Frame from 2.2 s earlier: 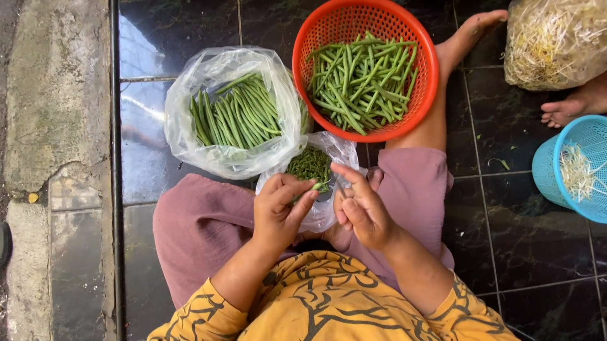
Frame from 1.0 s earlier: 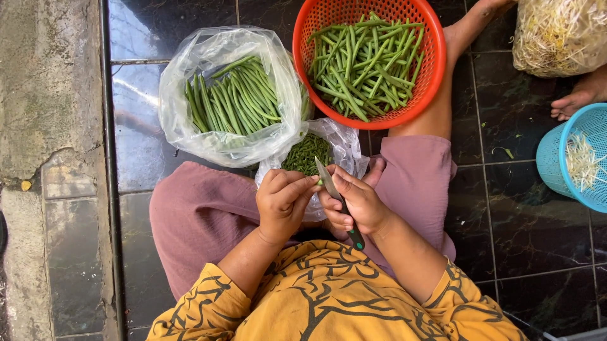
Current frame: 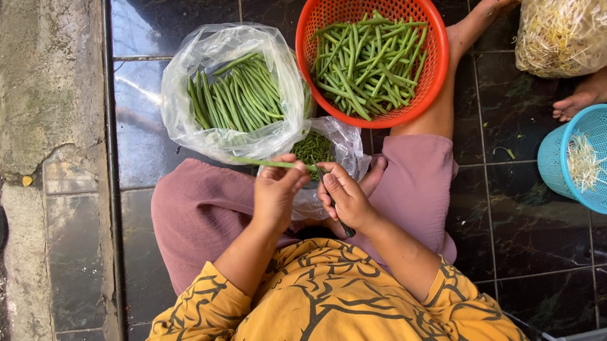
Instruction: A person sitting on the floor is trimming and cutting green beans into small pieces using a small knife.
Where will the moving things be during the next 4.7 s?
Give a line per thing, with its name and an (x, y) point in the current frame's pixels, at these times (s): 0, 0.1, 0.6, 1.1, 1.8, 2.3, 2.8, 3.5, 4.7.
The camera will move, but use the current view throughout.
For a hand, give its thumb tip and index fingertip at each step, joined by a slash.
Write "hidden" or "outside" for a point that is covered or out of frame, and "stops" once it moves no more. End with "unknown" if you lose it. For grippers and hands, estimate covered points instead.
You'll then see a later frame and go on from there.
small knife with black and green handle: (335, 203) (335, 204) hidden hidden (353, 194) (355, 188) (368, 158) (361, 161) (338, 169)
green bean: (275, 164) (275, 169) (274, 175) (283, 164) (294, 169) (340, 164) hidden hidden hidden
left hand: (302, 162)/(293, 157) (306, 167)/(299, 165) (304, 166)/(298, 169) (303, 170)/(291, 163) (301, 190)/(305, 175) (337, 204)/(321, 180) (283, 164)/(282, 163) (237, 125)/(229, 126) (283, 143)/(283, 139)
right hand: (330, 175)/(317, 167) (330, 175)/(316, 166) (325, 177)/(316, 168) (321, 185)/(316, 179) (341, 161)/(329, 157) (343, 151)/(349, 173) (370, 133)/(358, 129) (360, 138)/(350, 136) (336, 164)/(329, 139)

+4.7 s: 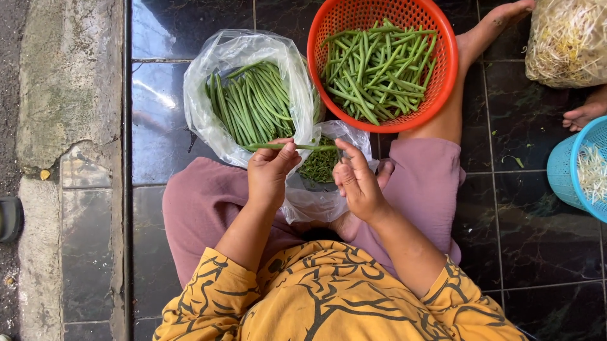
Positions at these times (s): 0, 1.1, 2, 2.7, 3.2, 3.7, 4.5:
small knife with black and green handle: (345, 170) hidden (355, 189) (352, 193) (349, 197) (351, 192) (352, 185)
green bean: (294, 147) (303, 158) (318, 171) (316, 164) (321, 166) hidden hidden
left hand: (291, 144)/(291, 141) (315, 162)/(301, 144) (309, 183)/(316, 171) (318, 165)/(318, 166) (319, 168)/(320, 168) (334, 130)/(321, 127) (248, 114)/(242, 106)
right hand: (343, 166)/(337, 141) (338, 166)/(328, 162) (344, 168)/(330, 158) (332, 175)/(324, 156) (335, 169)/(327, 165) (341, 163)/(334, 158) (348, 160)/(336, 155)

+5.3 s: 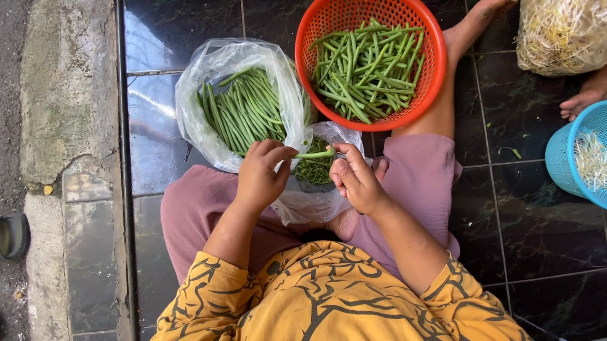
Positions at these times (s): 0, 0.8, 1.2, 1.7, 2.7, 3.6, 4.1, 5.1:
small knife with black and green handle: (344, 168) hidden hidden (337, 183) (331, 188) hidden hidden (349, 191)
green bean: (302, 156) (277, 169) (277, 169) (282, 170) (270, 154) (274, 169) (278, 168) (297, 167)
left hand: (287, 158)/(295, 153) (313, 167)/(310, 164) (312, 166)/(310, 165) (320, 171)/(315, 163) (242, 143)/(243, 149) (304, 161)/(294, 167) (309, 167)/(298, 169) (313, 192)/(301, 166)
right hand: (341, 160)/(329, 149) (330, 171)/(320, 158) (327, 174)/(320, 158) (335, 161)/(323, 163) (329, 167)/(315, 160) (323, 175)/(320, 167) (324, 170)/(318, 174) (334, 172)/(324, 168)

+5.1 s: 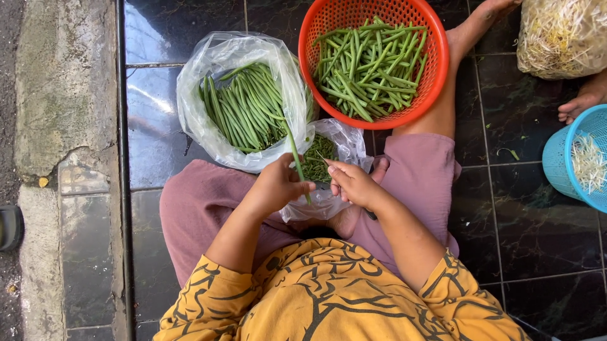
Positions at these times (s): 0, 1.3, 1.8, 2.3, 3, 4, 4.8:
small knife with black and green handle: (348, 189) (343, 185) (345, 176) (334, 178) hidden hidden (338, 185)
green bean: hidden hidden (256, 137) (297, 166) (290, 179) stops
left hand: (313, 188)/(301, 162) (252, 124)/(244, 122) (245, 140)/(245, 147) (286, 182)/(290, 161) (319, 169)/(316, 167) (316, 172)/(313, 171) (318, 176)/(316, 171)
right hand: (334, 169)/(324, 165) (332, 164)/(324, 162) (346, 151)/(329, 139) (333, 159)/(317, 149) (334, 173)/(325, 159) (332, 169)/(321, 160) (336, 160)/(326, 164)

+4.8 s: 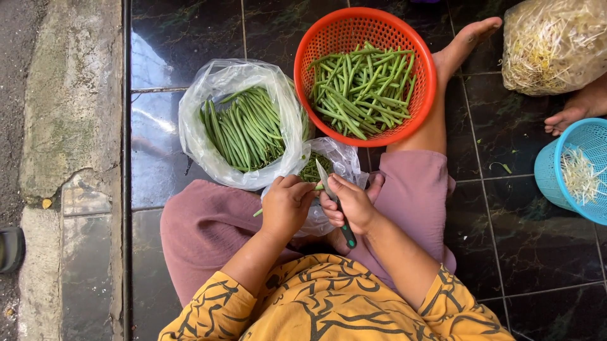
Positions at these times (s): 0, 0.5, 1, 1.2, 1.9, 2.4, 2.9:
green bean: (287, 199) (281, 174) (279, 174) (277, 177) (279, 200) (296, 191) hidden
left hand: (315, 193)/(312, 189) (259, 154)/(254, 160) (257, 159)/(254, 167) (289, 166)/(279, 167) (311, 183)/(300, 185) (315, 221)/(311, 200) (285, 100)/(283, 88)
right hand: (332, 177)/(322, 181) (329, 184)/(314, 179) (325, 185)/(311, 180) (322, 187)/(311, 179) (317, 186)/(312, 186) (328, 182)/(320, 188) (333, 181)/(327, 175)

